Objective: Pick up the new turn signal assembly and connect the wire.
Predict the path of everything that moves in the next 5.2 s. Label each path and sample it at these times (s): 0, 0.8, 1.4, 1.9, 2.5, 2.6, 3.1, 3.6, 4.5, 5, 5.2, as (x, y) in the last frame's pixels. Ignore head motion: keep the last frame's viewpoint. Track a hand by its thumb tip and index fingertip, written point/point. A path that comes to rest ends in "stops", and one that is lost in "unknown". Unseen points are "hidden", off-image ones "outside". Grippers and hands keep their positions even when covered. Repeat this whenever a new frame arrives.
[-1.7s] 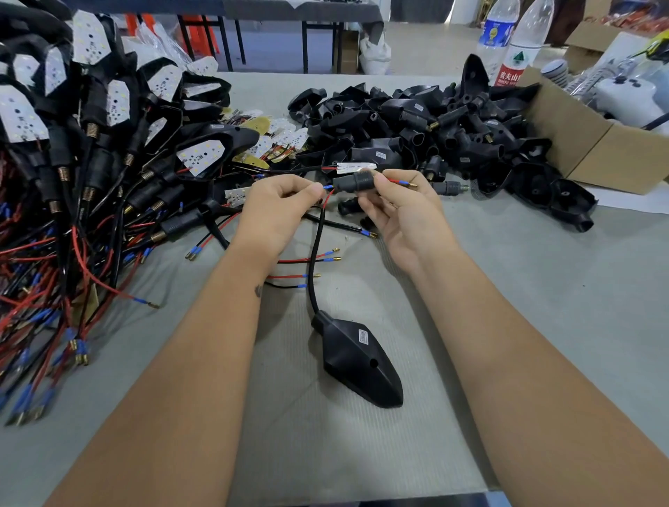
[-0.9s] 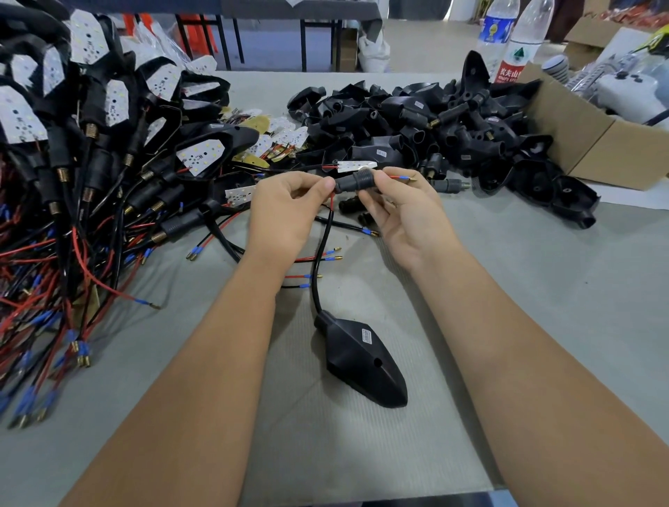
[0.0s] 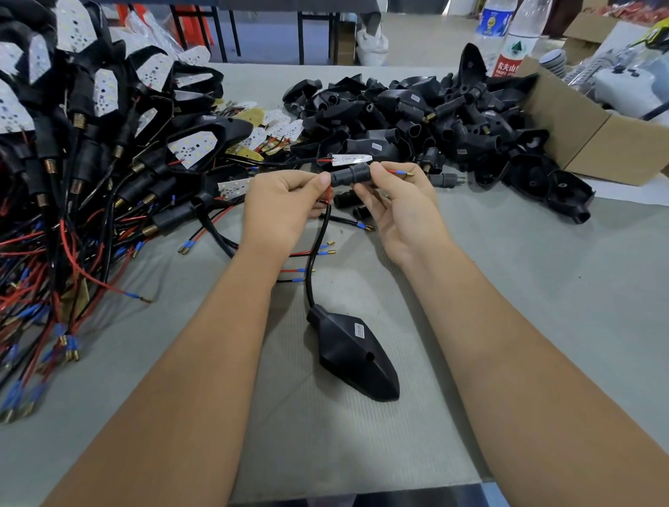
black turn signal housing with LED board and cable: (356, 354) (355, 358) (356, 357) (356, 357) (347, 345) (348, 345) (347, 345) (347, 345) (348, 343) (299, 277) (305, 272)
black rubber stem with brass thread: (350, 175) (354, 173) (353, 170) (366, 167) (360, 174) (364, 178) (350, 186) (346, 188) (348, 199) (337, 215) (337, 212)
left hand: (323, 174)/(334, 180) (317, 180)/(325, 168) (328, 185)/(332, 176) (336, 185)/(348, 187) (332, 185)/(340, 195) (334, 185)/(340, 197) (321, 188)/(340, 186) (301, 149)/(341, 175) (347, 181)/(356, 199) (346, 194)/(354, 219) (341, 191)/(353, 214)
right hand: (369, 170)/(379, 170) (373, 169)/(383, 169) (363, 170)/(366, 162) (381, 159)/(376, 149) (390, 151)/(364, 149) (389, 156)/(372, 152) (396, 153)/(371, 165) (356, 164)/(349, 177) (384, 157)/(365, 166) (440, 153)/(422, 156) (437, 152)/(420, 151)

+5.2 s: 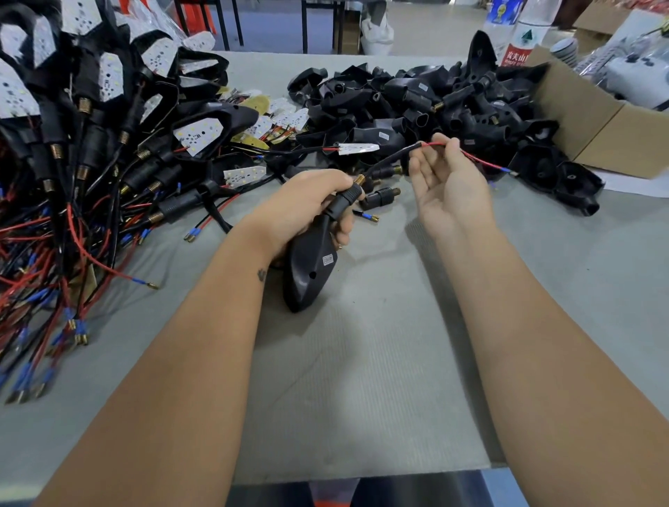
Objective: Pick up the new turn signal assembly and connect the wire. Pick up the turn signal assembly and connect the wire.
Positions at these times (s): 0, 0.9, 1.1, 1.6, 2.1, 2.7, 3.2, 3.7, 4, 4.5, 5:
black turn signal housing with LED board and cable: (310, 261) (337, 204) (336, 196) (334, 177) (332, 178) (327, 174) (319, 175) (314, 177) (277, 145) (213, 106) outside
black rubber stem with brass thread: (344, 201) (391, 152) (399, 150) (389, 153) (383, 160) (381, 161) (387, 160) (380, 165) (346, 154) (260, 157) outside
left hand: (348, 180)/(360, 203) (329, 156)/(359, 182) (342, 172)/(356, 186) (339, 163)/(337, 156) (318, 173)/(329, 157) (339, 181)/(339, 165) (320, 182)/(320, 169) (307, 179)/(310, 172) (270, 149)/(275, 151) (206, 107)/(216, 111) outside
right hand: (446, 141)/(429, 140) (415, 132)/(404, 131) (424, 136)/(414, 133) (375, 151)/(380, 173) (352, 173)/(351, 194) (347, 171)/(376, 197) (419, 144)/(411, 151) (421, 153)/(421, 156) (390, 157)/(391, 150) (298, 188)/(295, 189) outside

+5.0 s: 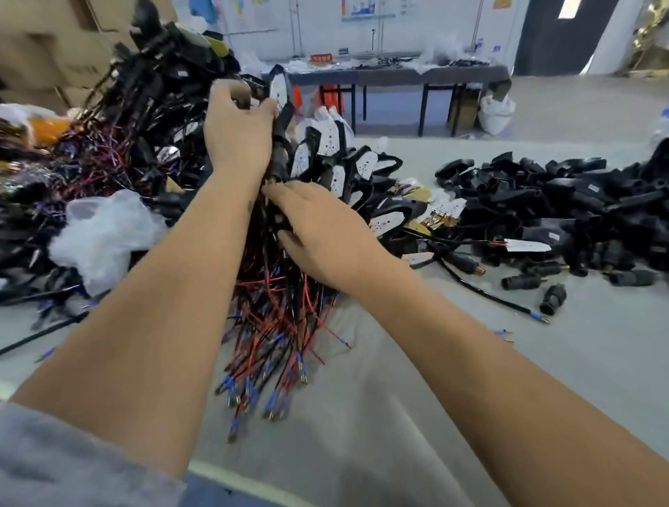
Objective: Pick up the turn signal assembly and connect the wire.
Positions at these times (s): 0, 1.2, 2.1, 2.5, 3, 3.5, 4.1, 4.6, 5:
black turn signal housing with LED board and cable: (278, 96) (304, 167) stops
black rubber stem with brass thread: (277, 162) (281, 200) stops
white and yellow LED board with cable: (527, 246) (527, 246) (629, 246) (641, 244) outside outside outside outside outside
left hand: (267, 98)/(256, 89) (466, 253)/(482, 244) (438, 263)/(457, 229) (419, 249)/(418, 227) (418, 232)/(437, 217) (490, 261)/(494, 231) (512, 261)/(507, 266) (495, 269)/(494, 284) (508, 269)/(506, 281)
right hand: (287, 229)/(267, 188) (502, 289)/(502, 303) (588, 249)/(581, 244) (598, 246)/(589, 238) (667, 264)/outside (646, 264)/(644, 253) (591, 254)/(586, 257) (651, 251)/(642, 259) (560, 273)/(563, 222)

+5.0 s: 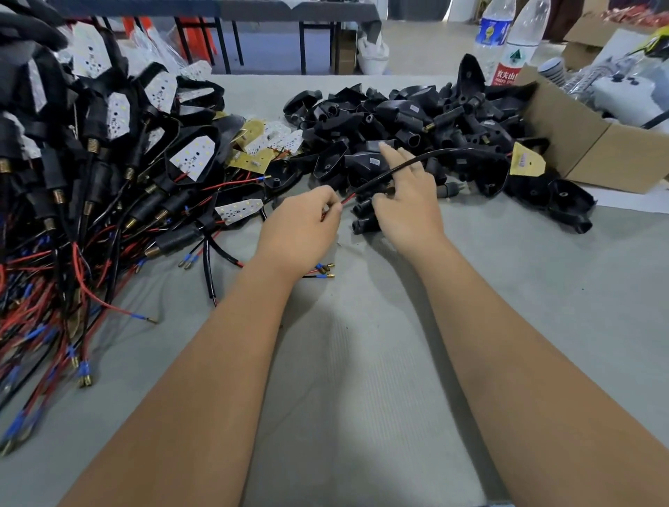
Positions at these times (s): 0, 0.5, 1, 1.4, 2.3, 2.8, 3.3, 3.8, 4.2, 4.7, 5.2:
white and yellow LED board with cable: (527, 161) (501, 154) (500, 238) (507, 237) (520, 237) (509, 260) (510, 257) (512, 254) (511, 254) (506, 252) (478, 219)
black turn signal housing shell: (366, 165) (362, 178) (337, 182) (338, 189) (304, 193) (320, 184) (321, 173) (337, 169) (341, 175) (348, 177) (343, 174)
left hand: (333, 199)/(334, 212) (335, 199)/(339, 210) (322, 175)/(333, 176) (334, 179)/(333, 189) (304, 191)/(300, 180) (309, 190)/(306, 172) (308, 179)/(309, 161) (305, 178)/(304, 162) (315, 182)/(310, 158) (318, 167)/(341, 162) (295, 163)/(321, 162)
right hand: (383, 196)/(381, 143) (348, 195)/(370, 166) (342, 197)/(337, 180) (354, 172)/(340, 167) (391, 163)/(381, 167) (388, 170)/(384, 169) (378, 185)/(374, 184) (368, 181)/(365, 182) (364, 183)/(363, 184) (347, 184)/(342, 183) (370, 166)/(371, 175)

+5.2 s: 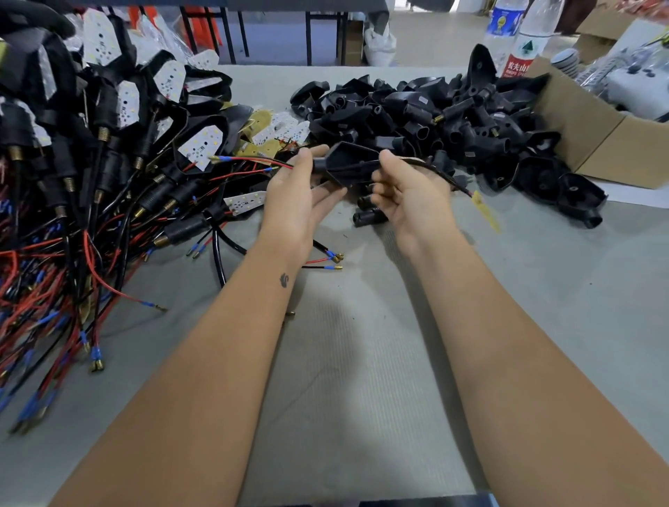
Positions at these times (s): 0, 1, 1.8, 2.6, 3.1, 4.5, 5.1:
white and yellow LED board with cable: (486, 211) (420, 160) (362, 175) (351, 241) (369, 271) (324, 344) (310, 375)
black turn signal housing shell: (351, 164) (348, 158) (358, 173) (352, 244) (356, 280) (329, 334) (322, 354)
black rubber stem with brass thread: (369, 217) (369, 217) (369, 217) hidden hidden (363, 209) (374, 175)
left hand: (303, 153)/(328, 153) (294, 156)/(325, 156) (313, 158)/(342, 169) (345, 170)/(361, 203) (307, 167)/(330, 185) (301, 161)/(316, 152) (321, 166)/(330, 181)
right hand: (378, 156)/(379, 166) (365, 164)/(375, 157) (361, 169)/(375, 179) (359, 153)/(338, 177) (337, 188)/(336, 207) (360, 214)/(347, 206) (365, 171)/(378, 170)

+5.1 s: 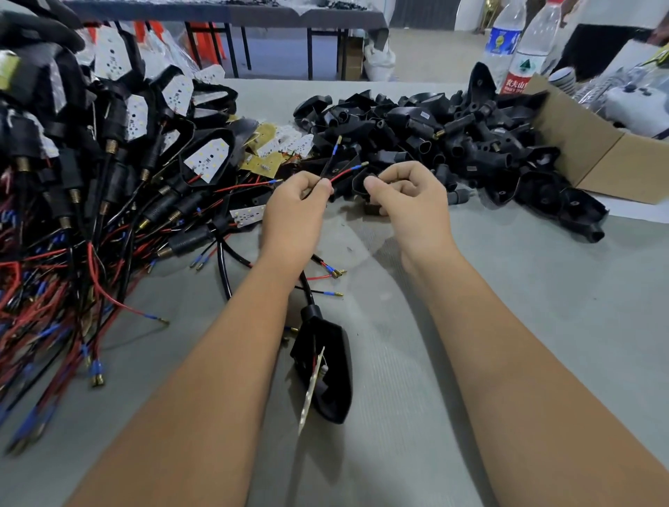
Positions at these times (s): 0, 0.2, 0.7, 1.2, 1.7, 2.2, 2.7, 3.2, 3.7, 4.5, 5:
white and yellow LED board with cable: (311, 390) (303, 390) (295, 395) (293, 394) (284, 402) (281, 404) (278, 402) (291, 381) (290, 394) (287, 386) (298, 375)
black turn signal housing shell: (324, 368) (320, 373) (317, 376) (316, 377) (310, 385) (307, 387) stops
black rubber stem with brass thread: (378, 188) (380, 183) (393, 182) (387, 178) (401, 177) (380, 186) (359, 183) (352, 185) (350, 186) (358, 196) (371, 185)
left hand: (324, 179)/(334, 193) (339, 178)/(348, 189) (343, 180)/(350, 187) (335, 176)/(344, 183) (346, 182)/(356, 192) (356, 191)/(360, 198) (337, 178)/(346, 197) (328, 180)/(340, 197) (329, 181)/(339, 191) (301, 169)/(303, 155) (334, 198)/(350, 188)
right hand: (368, 184)/(381, 184) (385, 167)/(391, 178) (393, 174)/(398, 181) (386, 170)/(389, 168) (409, 160)/(393, 170) (384, 171)/(373, 181) (375, 172)/(360, 170) (394, 169)/(380, 167) (364, 179)/(369, 167) (374, 193)/(376, 180) (387, 189)/(393, 178)

